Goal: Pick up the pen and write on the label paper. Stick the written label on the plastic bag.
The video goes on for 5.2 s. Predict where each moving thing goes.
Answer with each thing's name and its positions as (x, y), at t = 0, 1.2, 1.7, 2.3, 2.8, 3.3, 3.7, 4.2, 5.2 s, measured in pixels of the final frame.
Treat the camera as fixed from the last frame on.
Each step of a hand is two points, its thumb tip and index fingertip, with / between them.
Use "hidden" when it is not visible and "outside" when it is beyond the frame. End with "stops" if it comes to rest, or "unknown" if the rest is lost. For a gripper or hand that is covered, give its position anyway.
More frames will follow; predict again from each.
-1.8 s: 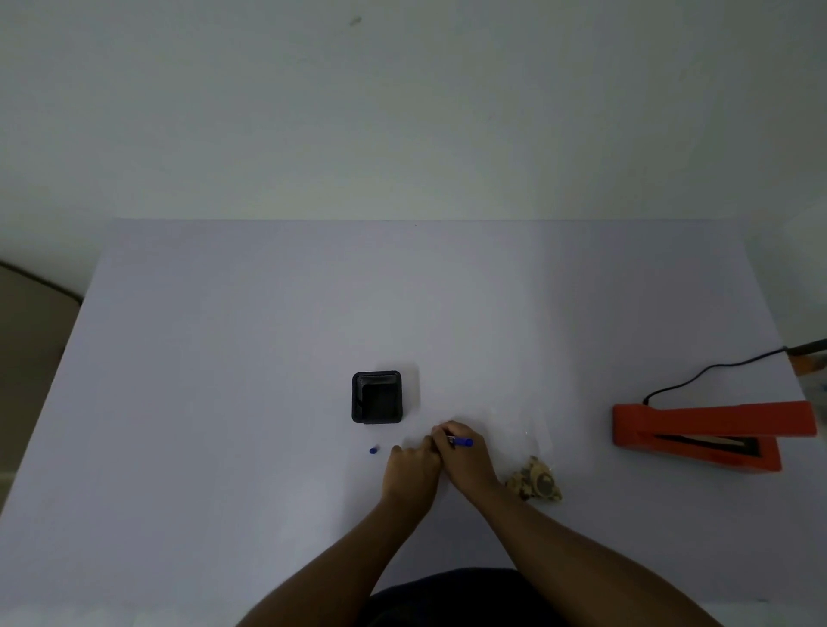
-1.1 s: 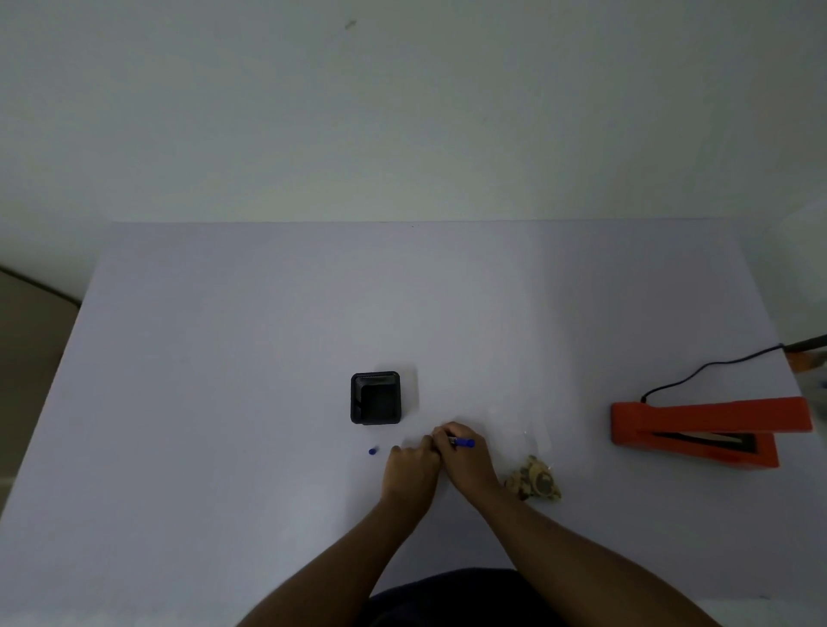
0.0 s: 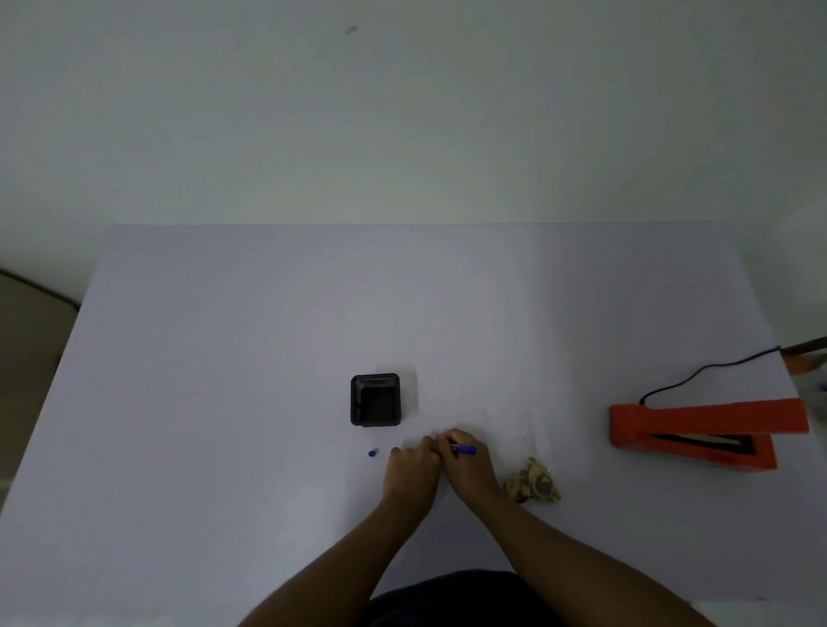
blue marker pen: (459, 449) (458, 448) (460, 452) (458, 409) (452, 406) (419, 383) (357, 389) (370, 389) (369, 303)
small blue pen cap: (372, 452) (372, 452) (377, 439) (385, 416) (397, 413) (361, 400) (358, 386) (357, 375) (357, 287)
black mesh pen holder: (375, 399) (375, 399) (375, 399) (375, 399) (375, 399) (375, 399) (375, 399) (378, 397) (377, 313)
left hand: (425, 465)/(429, 439) (431, 463)/(431, 449) (364, 448)/(365, 455) (370, 416)/(384, 411) (382, 408)/(402, 409) (354, 382)/(365, 422) (321, 374)/(324, 387) (358, 383)/(344, 372) (424, 366)/(419, 351)
right hand: (439, 438)/(436, 451) (437, 435)/(432, 447) (436, 443)/(431, 446) (444, 376)/(419, 406) (432, 377)/(410, 404) (395, 359)/(377, 392) (413, 369)/(412, 384) (403, 398)/(400, 406) (447, 371)/(440, 371)

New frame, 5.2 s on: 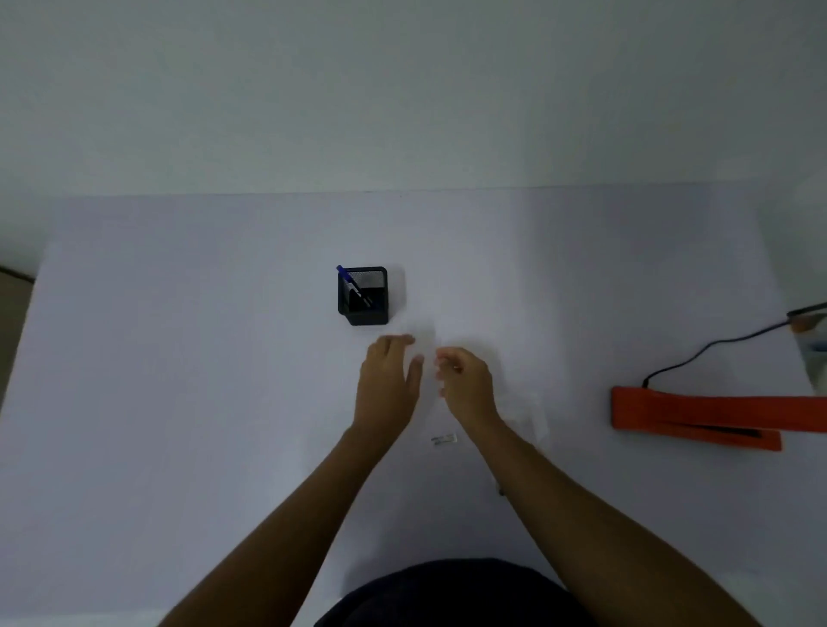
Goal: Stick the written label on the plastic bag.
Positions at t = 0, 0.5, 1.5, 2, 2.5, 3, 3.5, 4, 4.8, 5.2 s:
small white sticker label: (445, 440) (448, 442) (456, 448) (448, 447) (469, 453) (522, 446) (513, 431) (515, 429) (521, 431) (524, 431)
left hand: (417, 357)/(411, 341) (456, 441)/(447, 447) (444, 435)/(449, 437) (422, 438)/(428, 434) (456, 454)/(458, 446) (516, 444)/(513, 451) (508, 428)/(503, 440) (504, 424)/(502, 439) (499, 428)/(494, 419) (520, 420)/(494, 416)
right hand: (442, 359)/(434, 358) (481, 457)/(472, 443) (471, 465)/(460, 442) (473, 469)/(463, 443) (474, 453)/(475, 447) (527, 444)/(528, 452) (513, 430)/(521, 440) (517, 427)/(529, 443) (516, 432)/(544, 429) (513, 428)/(546, 434)

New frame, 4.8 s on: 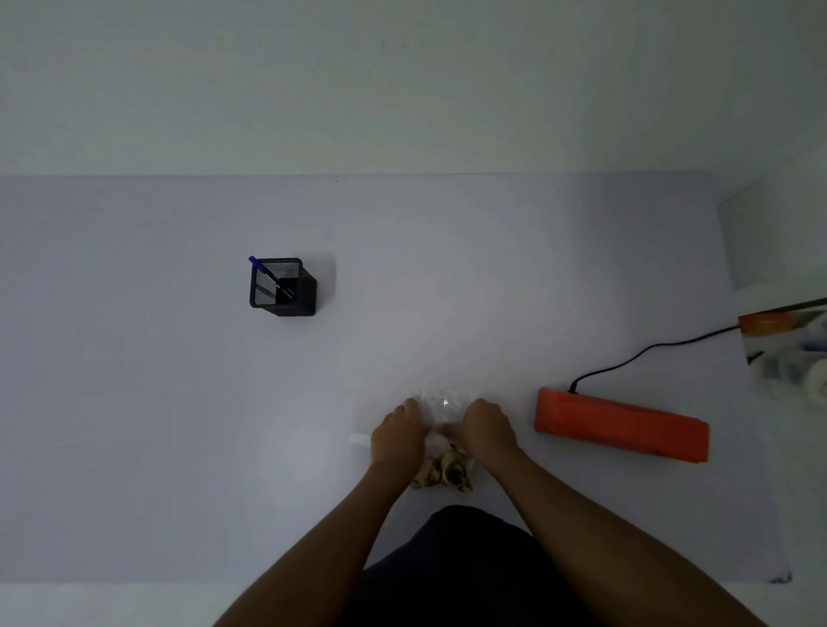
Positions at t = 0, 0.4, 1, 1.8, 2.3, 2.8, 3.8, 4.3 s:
small white sticker label: (437, 429) (439, 429) (441, 429) (444, 429) (417, 315) (401, 288) (408, 291) (408, 291)
clear plastic bag with brownish contents: (443, 450) (443, 450) (443, 450) (450, 449) (426, 332) (409, 303) stops
orange heat sealer: (622, 424) (622, 424) (622, 424) (622, 424) (622, 424) (622, 424) (631, 429) (614, 355)
left hand: (418, 425)/(415, 415) (437, 418)/(415, 412) (436, 417)/(414, 421) (420, 448)/(404, 449) (401, 346)/(382, 330) (393, 313)/(374, 313) (582, 409)/(550, 424) (582, 339)/(561, 354)
right hand: (432, 430)/(462, 428) (427, 426)/(466, 433) (433, 426)/(468, 435) (467, 454)/(479, 484) (442, 350)/(443, 365) (432, 328)/(430, 336) (644, 483)/(687, 468) (650, 404)/(678, 368)

